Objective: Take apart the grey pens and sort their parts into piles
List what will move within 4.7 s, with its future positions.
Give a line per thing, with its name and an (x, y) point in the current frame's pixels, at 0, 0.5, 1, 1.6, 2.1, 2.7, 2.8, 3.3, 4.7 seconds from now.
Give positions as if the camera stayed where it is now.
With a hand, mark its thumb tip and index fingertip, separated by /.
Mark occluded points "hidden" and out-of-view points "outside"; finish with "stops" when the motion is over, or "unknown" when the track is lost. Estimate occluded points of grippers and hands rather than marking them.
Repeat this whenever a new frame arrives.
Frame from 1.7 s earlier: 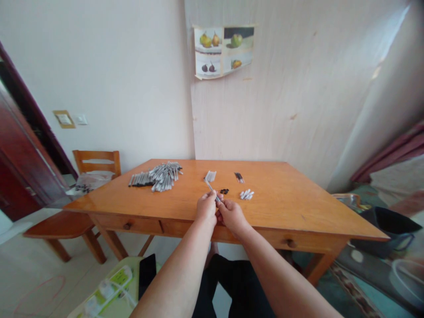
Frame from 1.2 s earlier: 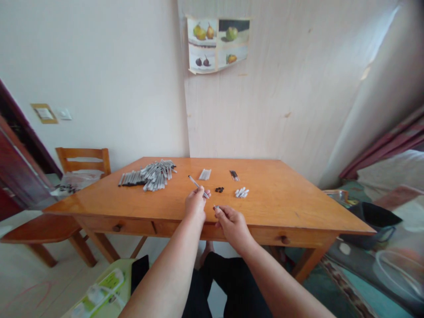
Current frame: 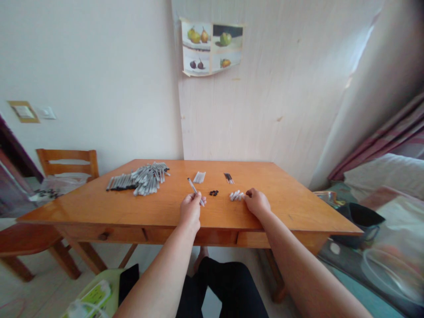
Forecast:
grey pen barrel: (195, 189) (200, 184) (210, 192) (208, 192) (198, 187) stops
black pen tip: (188, 179) (198, 175) (222, 189) (223, 195) (213, 194) stops
left hand: (201, 192)/(200, 196) (206, 194)/(205, 193) (206, 197)/(210, 193) (205, 196)/(202, 183) (204, 187)/(203, 189) stops
right hand: (246, 197)/(246, 196) (244, 189)/(243, 191) (251, 187)/(248, 193) (223, 191)/(223, 202) (217, 190)/(214, 199) (214, 193)/(213, 201) stops

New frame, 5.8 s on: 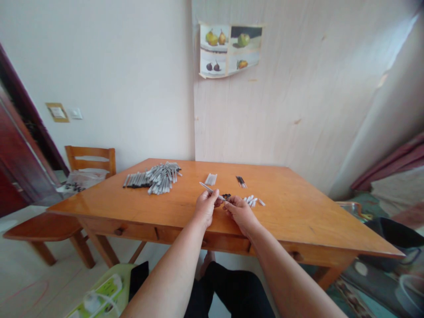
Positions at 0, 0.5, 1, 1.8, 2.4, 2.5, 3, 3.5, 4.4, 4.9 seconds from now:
grey pen barrel: (211, 190) (210, 190) (210, 190) (211, 190) (211, 190) (211, 190) (209, 191) (204, 191) stops
black pen tip: (226, 201) (226, 202) (226, 200) (227, 201) (227, 201) (227, 201) (227, 200) (233, 192) (229, 194) (223, 196)
right hand: (224, 202)/(227, 205) (223, 202)/(226, 206) (225, 199)/(227, 206) (226, 202)/(228, 205) (226, 202)/(229, 205) (226, 202)/(229, 204) (226, 202)/(229, 204) (233, 193)/(234, 195) (231, 193)/(229, 194) (226, 198)/(224, 199)

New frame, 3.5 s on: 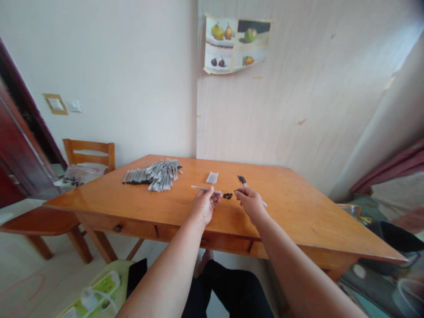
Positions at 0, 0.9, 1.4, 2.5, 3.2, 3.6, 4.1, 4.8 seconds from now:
black pen tip: (235, 192) (231, 193) (225, 195) stops
black ink refill: hidden hidden hidden hidden (220, 193) (228, 196) (248, 178) (245, 180)
right hand: (236, 192)/(236, 195) (233, 192)/(230, 193) (228, 197)/(226, 198) (229, 197)/(230, 197) (222, 195)/(222, 199) (243, 200)/(243, 203) (257, 188)/(257, 191) (248, 185)/(252, 188)

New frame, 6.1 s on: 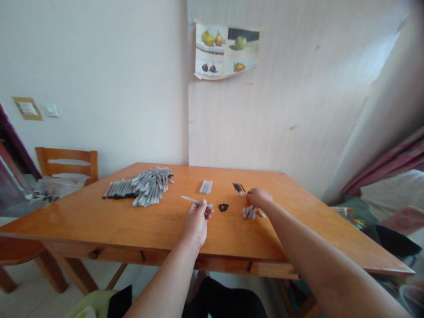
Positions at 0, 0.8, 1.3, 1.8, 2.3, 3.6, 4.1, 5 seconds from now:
grey pen barrel: (195, 201) (196, 201) (201, 198) (216, 186) (211, 187) stops
left hand: (207, 200)/(205, 205) (208, 200)/(206, 205) (213, 203)/(211, 206) (194, 198)/(193, 201) (186, 203)/(184, 209) (185, 203)/(184, 210) (183, 204)/(183, 210) (161, 203)/(159, 200)
right hand: (249, 196)/(248, 198) (233, 195)/(232, 198) (214, 209)/(215, 212) (220, 194)/(220, 193) (211, 190)/(211, 189) (210, 191)/(209, 193) (205, 214)/(207, 220) (204, 216)/(204, 221)

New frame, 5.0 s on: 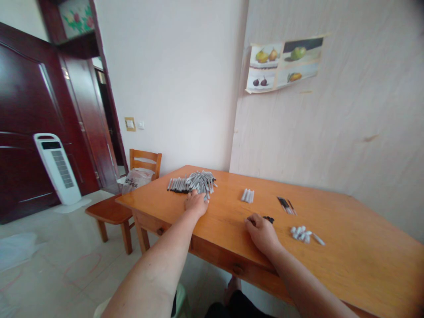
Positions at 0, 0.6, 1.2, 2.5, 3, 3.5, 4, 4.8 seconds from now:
grey pen barrel: hidden hidden hidden (198, 192) (202, 192) (238, 200) (275, 213) (252, 205)
grey pen cap: hidden hidden hidden hidden hidden (226, 209) (257, 221) (257, 223)
left hand: (208, 201)/(206, 198) (215, 211)/(216, 205) (209, 201)/(206, 198) (199, 199)/(198, 198) (197, 196)/(197, 195) (230, 208)/(230, 206) (260, 225)/(260, 226) (259, 214)/(257, 214)
right hand: (248, 221)/(248, 227) (248, 222)/(248, 227) (247, 221)/(247, 226) (248, 221)/(248, 226) (248, 220)/(246, 224) (248, 222)/(246, 223) (266, 223)/(261, 225) (256, 228)/(255, 233)

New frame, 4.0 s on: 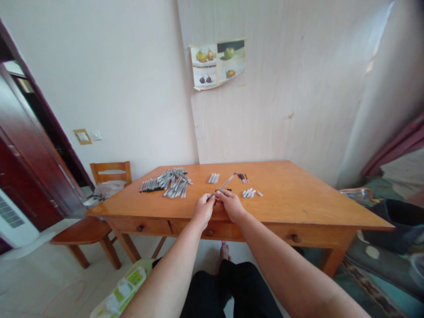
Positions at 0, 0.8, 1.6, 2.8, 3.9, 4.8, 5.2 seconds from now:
grey pen barrel: (225, 185) (209, 184) (209, 185) hidden (208, 183) (216, 182) (223, 189)
grey pen cap: (213, 194) (214, 196) (216, 194) (220, 199) (258, 194) hidden hidden
left hand: (216, 197)/(217, 198) (213, 189)/(215, 190) (215, 185)/(214, 189) unknown
right hand: (218, 193)/(216, 196) (213, 199)/(214, 203) (217, 196)/(216, 202) (219, 199)/(219, 201) (257, 196)/(259, 198) (247, 189)/(247, 194) (236, 183)/(234, 193)

